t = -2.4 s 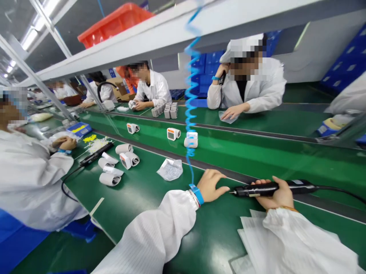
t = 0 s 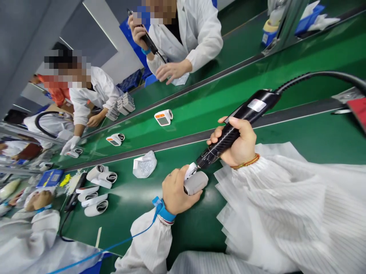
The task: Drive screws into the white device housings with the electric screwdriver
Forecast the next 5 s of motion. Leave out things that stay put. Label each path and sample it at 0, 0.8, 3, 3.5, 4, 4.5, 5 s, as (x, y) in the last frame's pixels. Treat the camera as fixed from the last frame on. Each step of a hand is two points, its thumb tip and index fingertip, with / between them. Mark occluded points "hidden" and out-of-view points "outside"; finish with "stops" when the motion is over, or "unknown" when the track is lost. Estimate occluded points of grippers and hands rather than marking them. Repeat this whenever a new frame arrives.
black electric screwdriver: (236, 128) (237, 128) hidden (223, 128) (224, 127) (226, 126) (228, 126)
white device with grey cuff: (195, 180) (197, 180) (118, 195) (160, 117) (181, 108) stops
white device with grey cuff: (116, 139) (116, 139) (116, 139) (116, 139) (158, 125) (181, 158) (178, 162)
left hand: (198, 188)/(189, 166) (199, 188)/(191, 166) (185, 173)/(164, 155) (183, 117)/(169, 114) (160, 122)/(155, 120) (170, 165)/(176, 146) (152, 164)/(150, 164)

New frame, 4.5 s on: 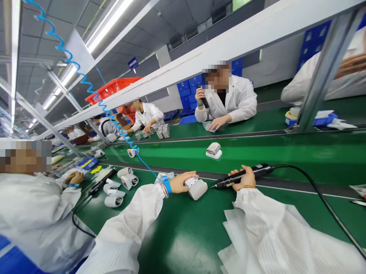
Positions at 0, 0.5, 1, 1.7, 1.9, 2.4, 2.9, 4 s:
black electric screwdriver: (243, 176) (245, 177) (240, 175) (229, 172) (228, 173) (227, 172) (230, 170) (246, 167)
white device with grey cuff: (196, 187) (194, 189) (194, 189) (194, 189) (194, 189) (194, 189) (194, 189) (204, 200)
left hand: (186, 189)/(196, 174) (170, 183)/(168, 182) (172, 183)/(173, 185) (194, 201)/(197, 197) (194, 201)/(197, 197) (195, 202)/(198, 197) (205, 213)/(192, 187) (206, 212)/(204, 191)

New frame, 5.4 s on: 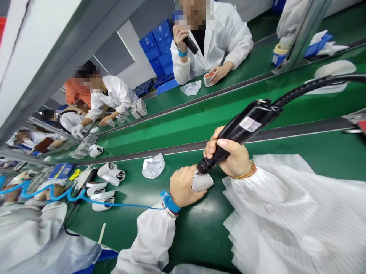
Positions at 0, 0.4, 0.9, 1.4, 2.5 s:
black electric screwdriver: (237, 135) (246, 130) (234, 139) stops
white device with grey cuff: (201, 180) (192, 173) (179, 127) (179, 117) (179, 117)
left hand: (205, 187)/(198, 168) (199, 184)/(187, 159) (177, 134)/(173, 132) (186, 149)/(183, 143) (155, 164)/(156, 166)
right hand: (217, 139)/(216, 137) (244, 120)/(237, 122) (233, 126)/(232, 131) (229, 128)/(230, 132) (229, 129)/(231, 133)

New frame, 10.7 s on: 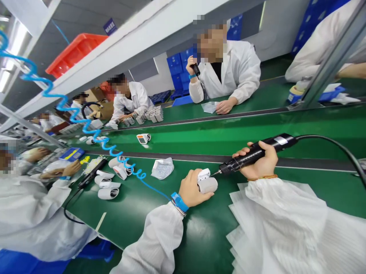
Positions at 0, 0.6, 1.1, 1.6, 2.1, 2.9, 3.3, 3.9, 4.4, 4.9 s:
black electric screwdriver: (256, 154) (259, 153) (259, 155) (264, 153) (263, 155) (262, 155) (268, 153) (269, 153) (272, 153) (269, 156)
white device with grey cuff: (207, 182) (209, 185) (210, 186) (209, 185) (210, 185) (209, 184) (209, 184) (211, 186) (212, 189) (213, 190)
left hand: (212, 194)/(204, 171) (213, 197)/(206, 175) (213, 198)/(206, 174) (218, 204)/(204, 172) (206, 182)/(204, 182) (207, 183)/(205, 184) (220, 206)/(200, 166) (214, 199)/(206, 174) (213, 198)/(209, 177) (213, 199)/(210, 176)
right hand: (258, 143)/(250, 145) (254, 146)/(248, 145) (249, 150)/(244, 147) (260, 147)/(251, 145) (258, 149)/(248, 146) (259, 149)/(248, 146) (267, 148)/(255, 145) (268, 147)/(256, 145) (261, 150)/(252, 146) (249, 162)/(242, 151)

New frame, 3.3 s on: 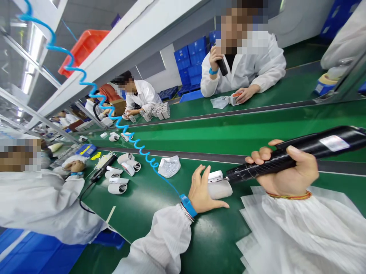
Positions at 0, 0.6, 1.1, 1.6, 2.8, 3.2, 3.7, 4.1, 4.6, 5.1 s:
black electric screwdriver: (292, 155) (293, 155) (298, 155) (295, 159) (298, 159) (296, 158) (305, 160) (305, 161) (298, 160) (292, 159)
white device with grey cuff: (218, 186) (220, 187) (221, 191) (222, 192) (219, 188) (219, 188) (220, 188) (223, 194) (224, 196) (225, 197)
left hand: (230, 209)/(209, 166) (223, 201)/(215, 174) (222, 201)/(218, 178) (223, 202)/(219, 177) (215, 186)/(214, 186) (216, 187)/(215, 186) (227, 207)/(212, 169) (225, 202)/(221, 179) (226, 203)/(223, 180) (227, 203)/(224, 181)
right hand: (291, 149)/(276, 145) (292, 149)/(276, 145) (284, 152)/(272, 146) (267, 165)/(260, 153) (279, 157)/(268, 151) (281, 155)/(269, 150) (277, 160)/(270, 151) (272, 165)/(265, 154) (267, 165)/(261, 154) (261, 161)/(258, 158)

